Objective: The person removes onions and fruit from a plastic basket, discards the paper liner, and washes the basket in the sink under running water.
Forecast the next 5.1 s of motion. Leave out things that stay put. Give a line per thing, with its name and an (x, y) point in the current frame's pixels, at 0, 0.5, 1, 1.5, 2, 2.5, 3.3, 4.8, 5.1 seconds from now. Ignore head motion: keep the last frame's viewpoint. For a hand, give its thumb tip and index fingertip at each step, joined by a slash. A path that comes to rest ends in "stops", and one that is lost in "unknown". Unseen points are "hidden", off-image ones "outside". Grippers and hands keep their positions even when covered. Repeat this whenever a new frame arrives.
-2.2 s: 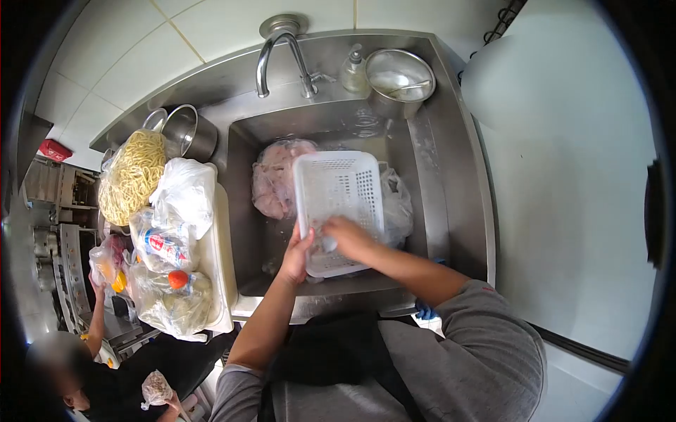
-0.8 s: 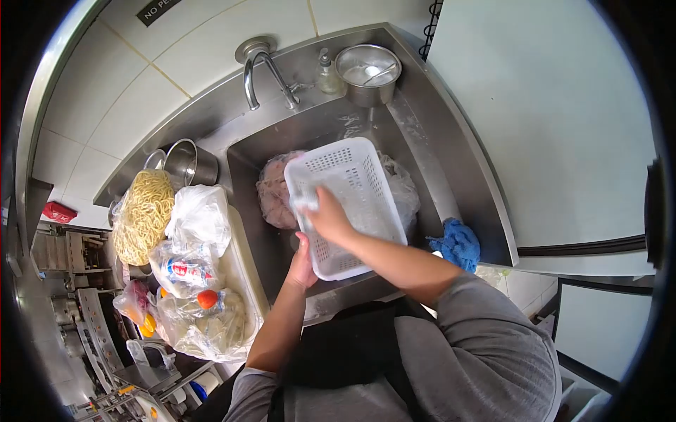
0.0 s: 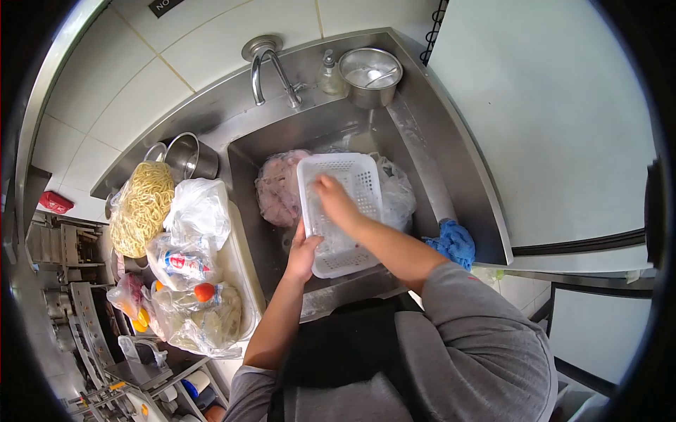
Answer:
white perforated plastic basket: (342, 211) (328, 202) (318, 197) (312, 191) (315, 199) (329, 203) (333, 209) (331, 229) (330, 230)
soapy white sponge: (316, 190) (332, 234) (337, 250) (323, 256) (339, 252) (340, 253) (342, 233) (343, 164) (328, 164)
left hand: (321, 237)/(311, 212) (311, 238)/(299, 204) (305, 232)/(288, 198) (300, 231)/(282, 198) (302, 238)/(286, 201) (309, 244)/(292, 205) (312, 251)/(308, 212) (311, 266)/(299, 227) (308, 265)/(298, 225)
right hand: (323, 199)/(314, 188) (342, 237)/(333, 230) (345, 258)/(331, 247) (339, 258)/(327, 249) (348, 256)/(335, 249) (355, 254)/(337, 249) (349, 238)/(342, 232) (348, 173)/(333, 154) (340, 175)/(326, 159)

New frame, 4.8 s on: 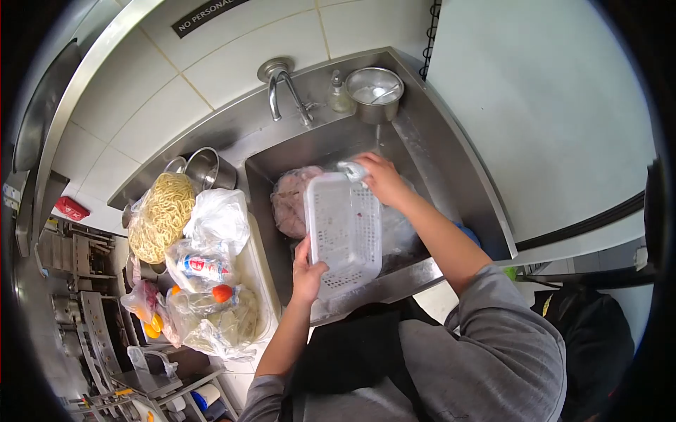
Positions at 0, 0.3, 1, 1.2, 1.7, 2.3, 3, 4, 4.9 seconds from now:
white perforated plastic basket: (343, 232) (342, 233) (346, 232) (338, 230) (341, 221) (337, 200) (350, 214) (333, 210) (318, 208)
soapy white sponge: (353, 171) (339, 171) (347, 173) (327, 188) (307, 211) (301, 190) (320, 184) (320, 273) (326, 277)
left hand: (325, 267)/(314, 231) (322, 266)/(313, 228) (325, 264)/(321, 228) (321, 260)/(318, 226) (322, 250)/(309, 216) (291, 233)/(303, 215) (332, 253)/(317, 219) (312, 258)/(299, 218) (305, 252)/(285, 215)
right hand: (357, 179)/(344, 163) (350, 180)/(338, 167) (356, 189)/(338, 171) (346, 203)/(326, 192) (328, 221)/(306, 219) (311, 206)/(308, 190) (330, 194)/(321, 182) (338, 275)/(328, 267) (343, 280)/(325, 270)

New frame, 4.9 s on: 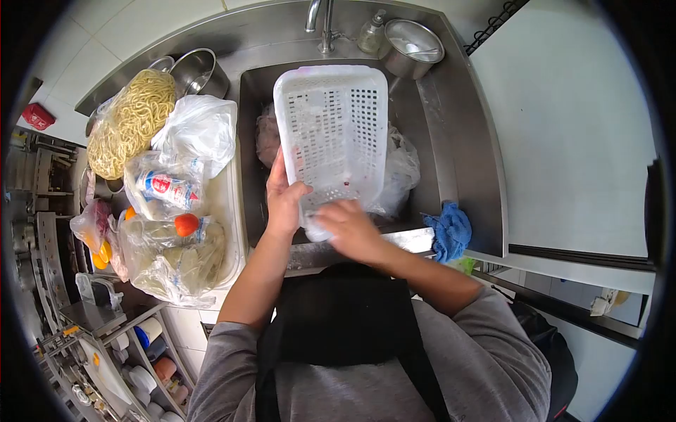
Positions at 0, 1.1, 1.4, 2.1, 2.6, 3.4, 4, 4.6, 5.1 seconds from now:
white perforated plastic basket: (333, 142) (350, 153) (350, 158) (336, 152) (334, 157) (345, 183) (358, 178) (360, 178) (354, 192)
soapy white sponge: (319, 226) (308, 223) (322, 222) (352, 220) (339, 211) (379, 152) (409, 156) (391, 154) (380, 159)
left hand: (304, 191)/(289, 141) (310, 214)/(307, 159) (311, 207)/(310, 159) (304, 198)/(297, 150) (297, 173)/(313, 165) (277, 162)/(302, 172) (322, 176)/(310, 148) (323, 157)/(317, 159) (338, 164)/(335, 161)
right hand: (337, 233)/(321, 217) (324, 217)/(316, 207) (336, 203)/(336, 195) (353, 225)/(346, 209) (346, 224)/(341, 197) (364, 166)/(377, 136) (400, 159)/(410, 140) (386, 165)/(400, 137) (371, 165)/(388, 149)

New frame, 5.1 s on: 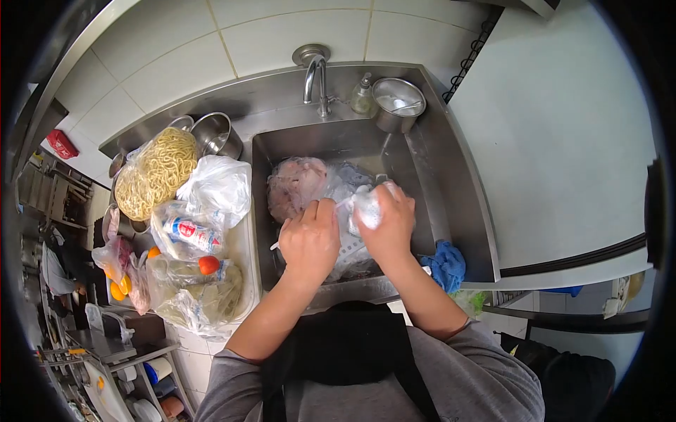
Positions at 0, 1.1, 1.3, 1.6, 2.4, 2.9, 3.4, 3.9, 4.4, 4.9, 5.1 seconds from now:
white perforated plastic basket: (344, 234) (325, 212) (326, 212) (330, 197) (340, 204) (311, 191) (306, 175) (307, 172) (307, 159) (325, 141) (330, 136)
soapy white sponge: (367, 208) (392, 200) (395, 200) (366, 232) (336, 201) (397, 95) (387, 97) stops
left hand: (331, 213)/(328, 211) (254, 219)/(266, 211) (268, 227)/(281, 217) (292, 233)/(306, 223) (284, 228)/(298, 218) (272, 222)/(285, 211) (273, 206)/(285, 196) (272, 196)/(283, 186) (278, 192)/(289, 180) (289, 168)/(301, 161) (288, 141)/(296, 140)
right hand: (356, 212)/(367, 199) (388, 194)/(385, 188) (395, 197)/(400, 186) (361, 232)/(373, 213) (338, 205)/(335, 194) (390, 88)/(399, 78) (331, 118)/(337, 106) (286, 121)/(295, 134) (291, 128)/(299, 125) (344, 101)/(341, 107) (354, 114)/(351, 117)

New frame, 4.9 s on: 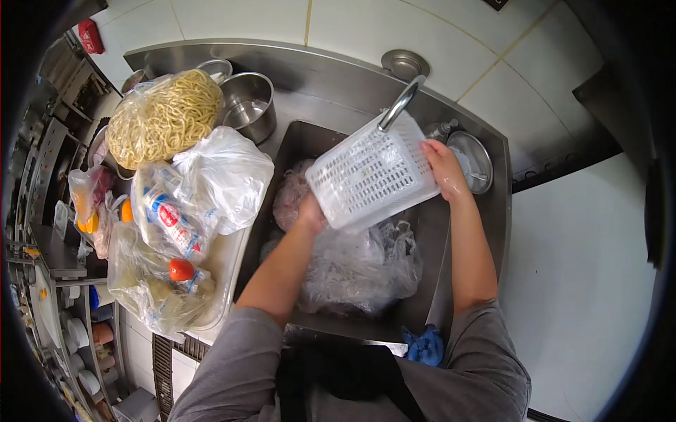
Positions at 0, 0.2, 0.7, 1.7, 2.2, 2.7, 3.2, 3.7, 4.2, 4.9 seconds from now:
white perforated plastic basket: (373, 174) (383, 173) (367, 183) (359, 184) (323, 219) (376, 184) (331, 197) (321, 194) (332, 200) (387, 189)
left hand: (317, 180)/(333, 177) (331, 151)/(339, 152) (367, 164)/(356, 136) (361, 194)/(358, 177) (333, 285)/(340, 273) (387, 149)/(397, 120) (335, 142)/(347, 132) (315, 135)/(324, 124) (308, 141)/(312, 124) (376, 151)/(388, 131)
right hand: (422, 146)/(413, 149) (425, 168)/(418, 168) (377, 159)/(381, 161) (389, 145)/(382, 140) (346, 170)/(342, 158) (422, 159)/(421, 147) (349, 171)/(350, 166) (330, 178)/(329, 178) (341, 160)/(339, 141) (403, 154)/(413, 150)

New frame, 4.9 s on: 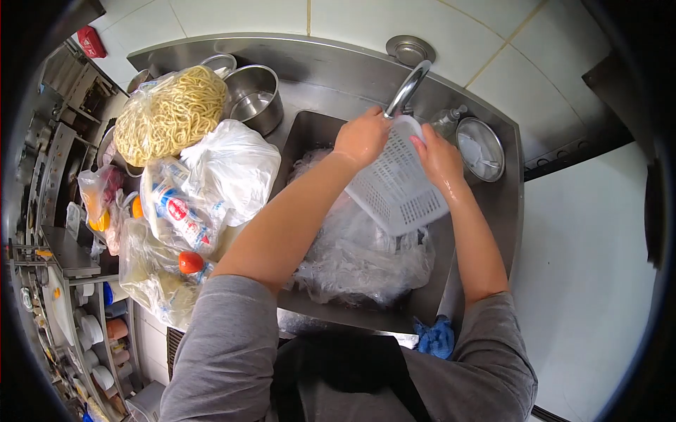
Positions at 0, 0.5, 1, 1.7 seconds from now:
white perforated plastic basket: (396, 177) (346, 178) (368, 172) (339, 177)
left hand: (383, 138)/(394, 118) (327, 156)/(334, 128) (326, 166)/(328, 137) (324, 173)/(358, 143)
right hand: (411, 141)/(422, 137) (337, 129)/(340, 136) (346, 182)/(346, 183) (404, 124)/(412, 126)

